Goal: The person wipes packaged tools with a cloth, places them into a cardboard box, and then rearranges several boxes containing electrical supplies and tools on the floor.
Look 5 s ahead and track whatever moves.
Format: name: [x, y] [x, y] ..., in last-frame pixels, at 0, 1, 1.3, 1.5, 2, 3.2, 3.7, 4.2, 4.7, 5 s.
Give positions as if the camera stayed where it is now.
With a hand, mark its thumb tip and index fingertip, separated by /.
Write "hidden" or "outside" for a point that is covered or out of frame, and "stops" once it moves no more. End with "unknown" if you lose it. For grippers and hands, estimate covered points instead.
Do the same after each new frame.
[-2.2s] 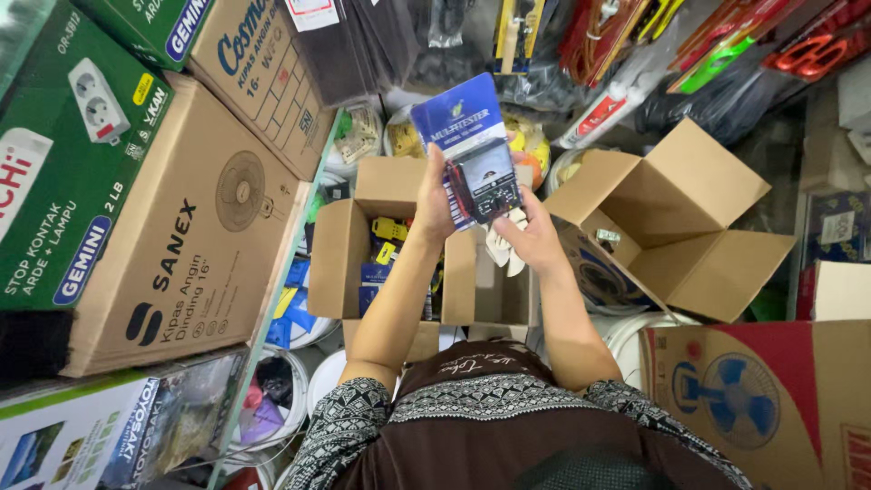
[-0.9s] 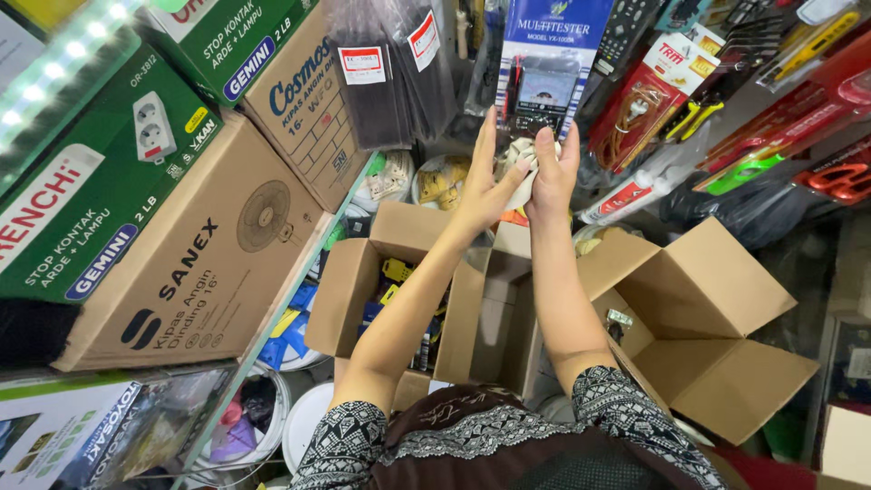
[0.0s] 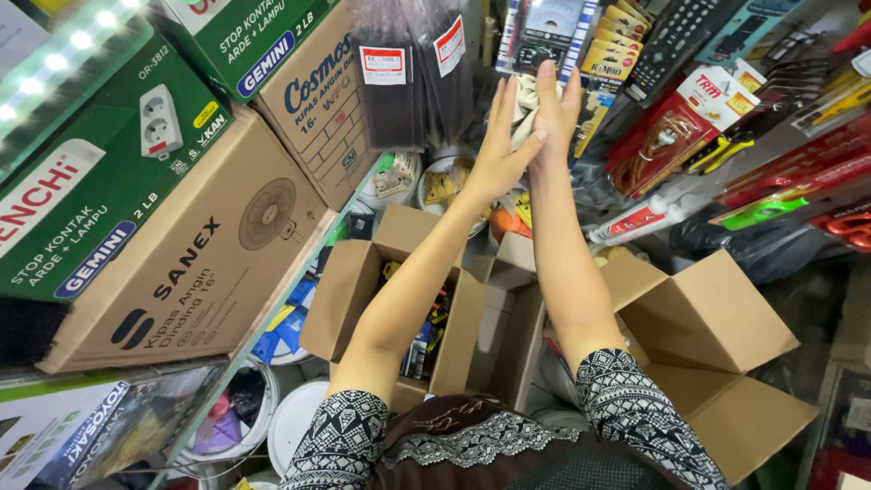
blue multitester pack: [547, 24] [572, 52] [612, 95] [623, 128] [651, 141] hidden outside outside stops
white wiping cloth: [524, 109] [541, 96] [578, 134] [586, 164] [609, 178] outside outside outside stops
left hand: [540, 136]/[511, 82] [554, 120]/[530, 45] [588, 164]/[568, 83] [597, 192]/[582, 114] [616, 208]/[606, 132] outside [603, 18]/outside [594, 15]/outside stops
right hand: [551, 66]/[552, 56] [577, 67]/[589, 53] [615, 114]/[625, 103] [623, 147]/[635, 135] [650, 165]/[668, 146] outside outside outside stops

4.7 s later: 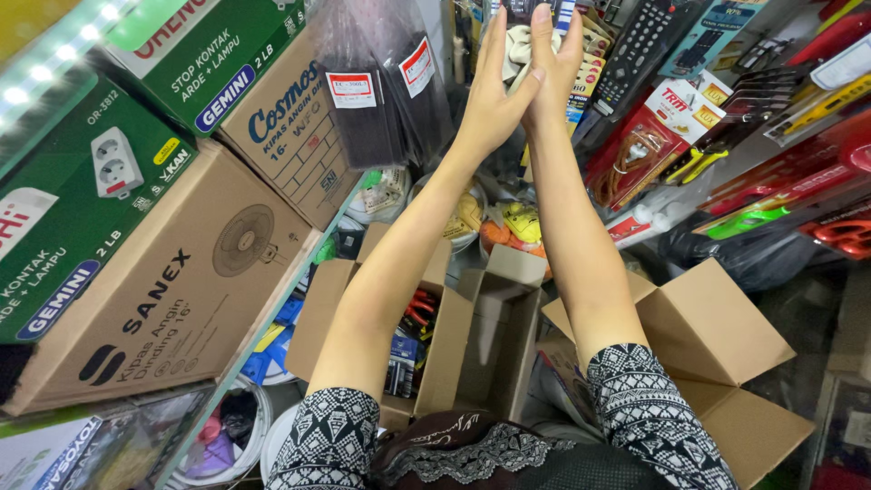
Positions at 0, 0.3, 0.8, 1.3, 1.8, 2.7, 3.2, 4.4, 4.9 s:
blue multitester pack: [528, 11] [531, 11] [529, 12] [525, 9] [522, 6] [523, 3] [554, 1] hidden hidden
white wiping cloth: [517, 52] [519, 54] [518, 55] [515, 50] [513, 46] [516, 41] [519, 28] [439, 406] [456, 463]
left hand: [536, 74]/[501, 12] [537, 77]/[502, 13] [536, 79]/[499, 13] [533, 73]/[493, 7] [533, 71]/[491, 4] [535, 62]/outside [536, 54]/outside [444, 413]/[446, 400] [464, 464]/[461, 454]
right hand: [547, 14]/outside [548, 17]/[549, 2] [547, 16]/[547, 1] [544, 10]/outside [545, 5]/[534, 3] [547, 1]/[536, 3] outside [461, 414]/[460, 398] [468, 456]/[475, 445]

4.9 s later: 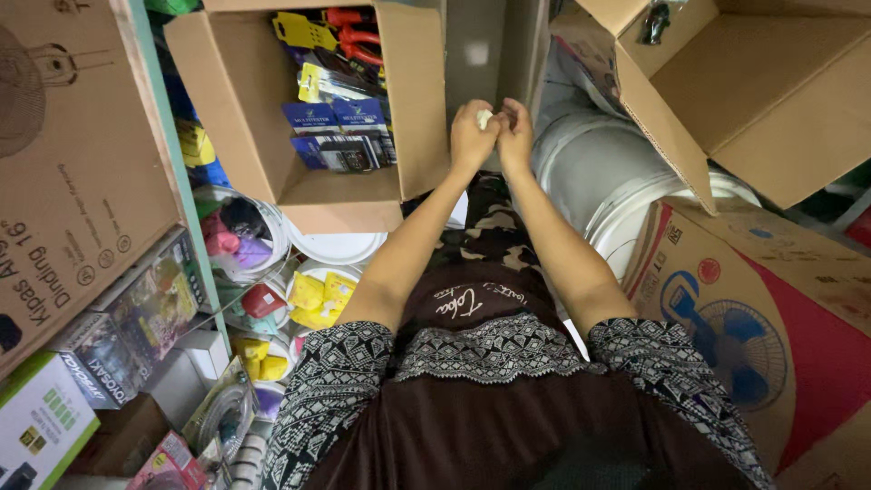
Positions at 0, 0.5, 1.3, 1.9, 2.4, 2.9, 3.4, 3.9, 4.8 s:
white wiping cloth: [485, 118] [491, 103] [486, 115] [493, 144] [509, 167] [480, 224] [459, 248] [396, 245] [429, 271]
narrow empty cardboard box: [490, 61] [490, 61] [511, 59] [523, 65] [512, 114] [507, 221] [500, 351] outside outside
left hand: [495, 116]/[488, 105] [499, 97]/[476, 67] [470, 90]/[462, 97] [481, 120]/[462, 105] [499, 136]/[464, 103] [488, 186]/[477, 182] [456, 208]/[453, 201] [414, 203]/[416, 181] unknown
right hand: [498, 103]/[504, 85] [501, 81]/[521, 61] [530, 113]/[544, 99] [550, 111]/[555, 106] [566, 112]/[571, 109] [589, 158]/[599, 158] [634, 158]/[661, 151] [684, 251]/[724, 208] outside

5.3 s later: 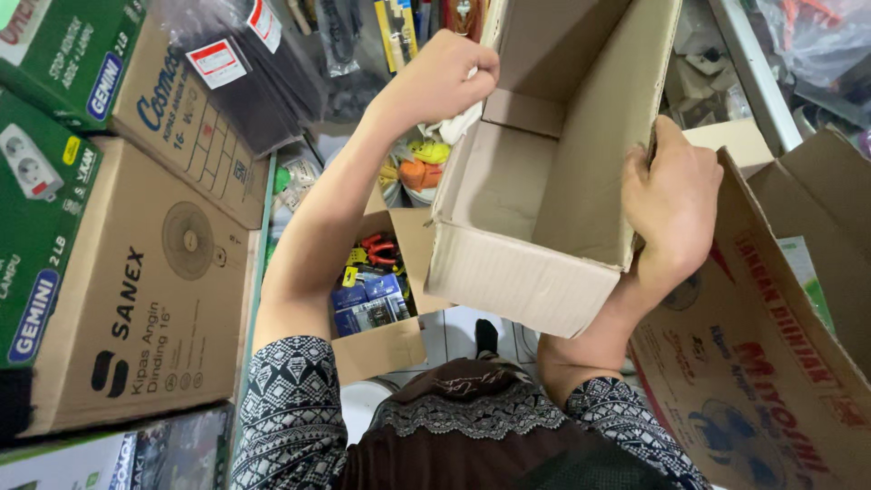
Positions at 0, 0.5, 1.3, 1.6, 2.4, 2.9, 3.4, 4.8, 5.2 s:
white wiping cloth: [453, 125] [514, 107] [508, 134] [515, 137] [545, 86] [555, 89] [547, 169] [554, 172] [501, 223]
narrow empty cardboard box: [544, 157] [602, 148] [583, 141] [576, 151] [613, 118] [611, 125] [597, 133] [688, 298] [688, 298]
left hand: [488, 79]/[489, 83] [550, 65]/[550, 67] [537, 101]/[536, 101] [536, 104]/[536, 105] [579, 50]/[580, 51] [586, 50]/[587, 48] [584, 172]/[574, 123] [572, 171]/[561, 136] [519, 214]/[503, 188]
right hand: [637, 149]/[650, 148] [699, 132]/[713, 124] [660, 135]/[651, 124] [641, 155]/[644, 127] [687, 128]/[682, 113] [683, 133]/[675, 124] [666, 130]/[665, 111] [583, 139]/[583, 122] [512, 191]/[506, 179]

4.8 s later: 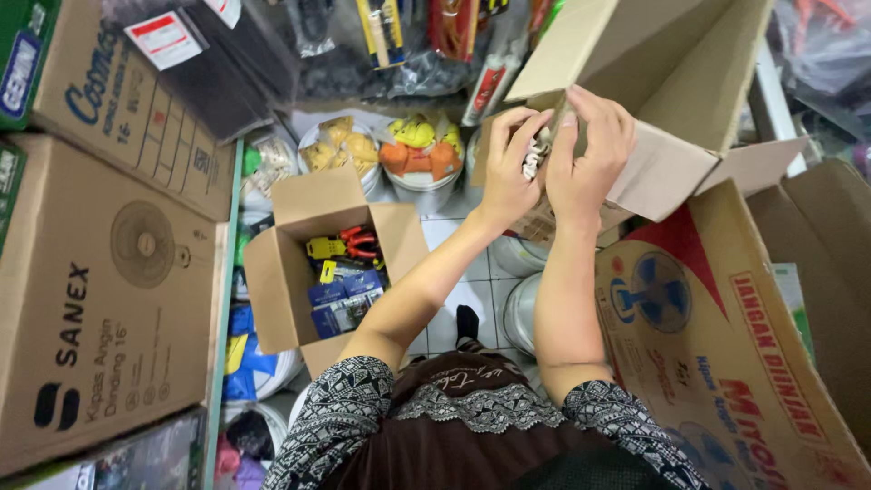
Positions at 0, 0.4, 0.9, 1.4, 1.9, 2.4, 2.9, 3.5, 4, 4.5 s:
white wiping cloth: [535, 154] [471, 208] [360, 298] [332, 304] [338, 333] [333, 331] [329, 329] [340, 315] [231, 266] [205, 283]
blue multitester pack: hidden hidden hidden [342, 345] [342, 345] [322, 333] [308, 301] [272, 294] [302, 288] [289, 298]
left hand: [556, 153]/[546, 112] [491, 200]/[474, 170] [368, 290]/[365, 276] [344, 306]/[327, 296] [306, 343]/[305, 333] [317, 338]/[311, 334] [310, 311]/[280, 311] [230, 298]/[275, 273] [272, 286]/[309, 274] [241, 299]/[290, 279]
right hand: [570, 119]/[572, 99] [483, 176]/[476, 162] [368, 289]/[361, 267] [332, 306]/[323, 291] [316, 319]/[323, 314] [327, 335]/[324, 327] [309, 314]/[320, 298] [321, 282]/[320, 280] [229, 305]/[227, 298] [212, 300]/[208, 283]

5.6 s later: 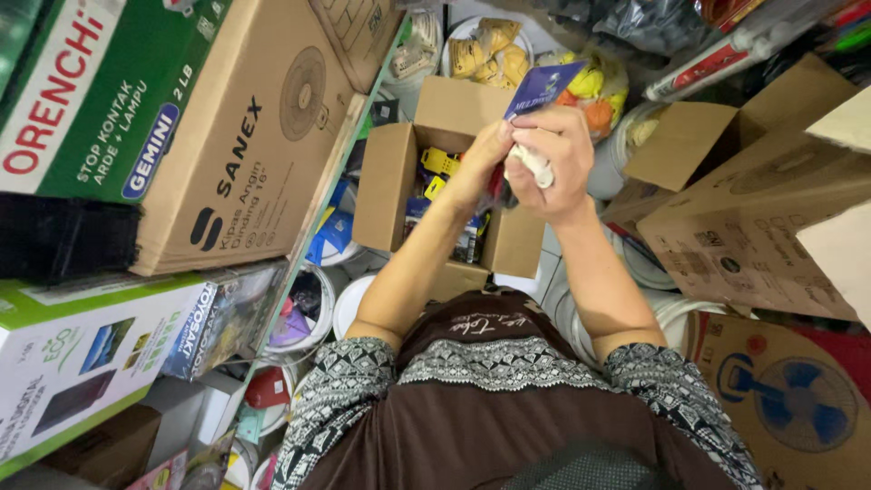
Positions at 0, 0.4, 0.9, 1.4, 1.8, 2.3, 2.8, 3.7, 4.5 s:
white wiping cloth: [532, 163] [551, 144] [579, 149] [617, 134] [606, 157] [642, 143] [649, 54] outside outside
blue multitester pack: [531, 116] [511, 114] [485, 89] [550, 102] [545, 82] [651, 65] outside outside outside
left hand: [504, 126]/[536, 124] [523, 129]/[510, 59] [468, 108]/[491, 64] [506, 108]/[563, 81] [491, 72]/[560, 52] [583, 131]/[585, 67] [606, 14]/outside outside outside
right hand: [504, 156]/[520, 137] [545, 144]/[564, 106] [575, 153]/[595, 122] [609, 144]/[616, 118] [648, 146]/[618, 137] [604, 138]/[629, 95] [621, 46]/[642, 0] outside outside

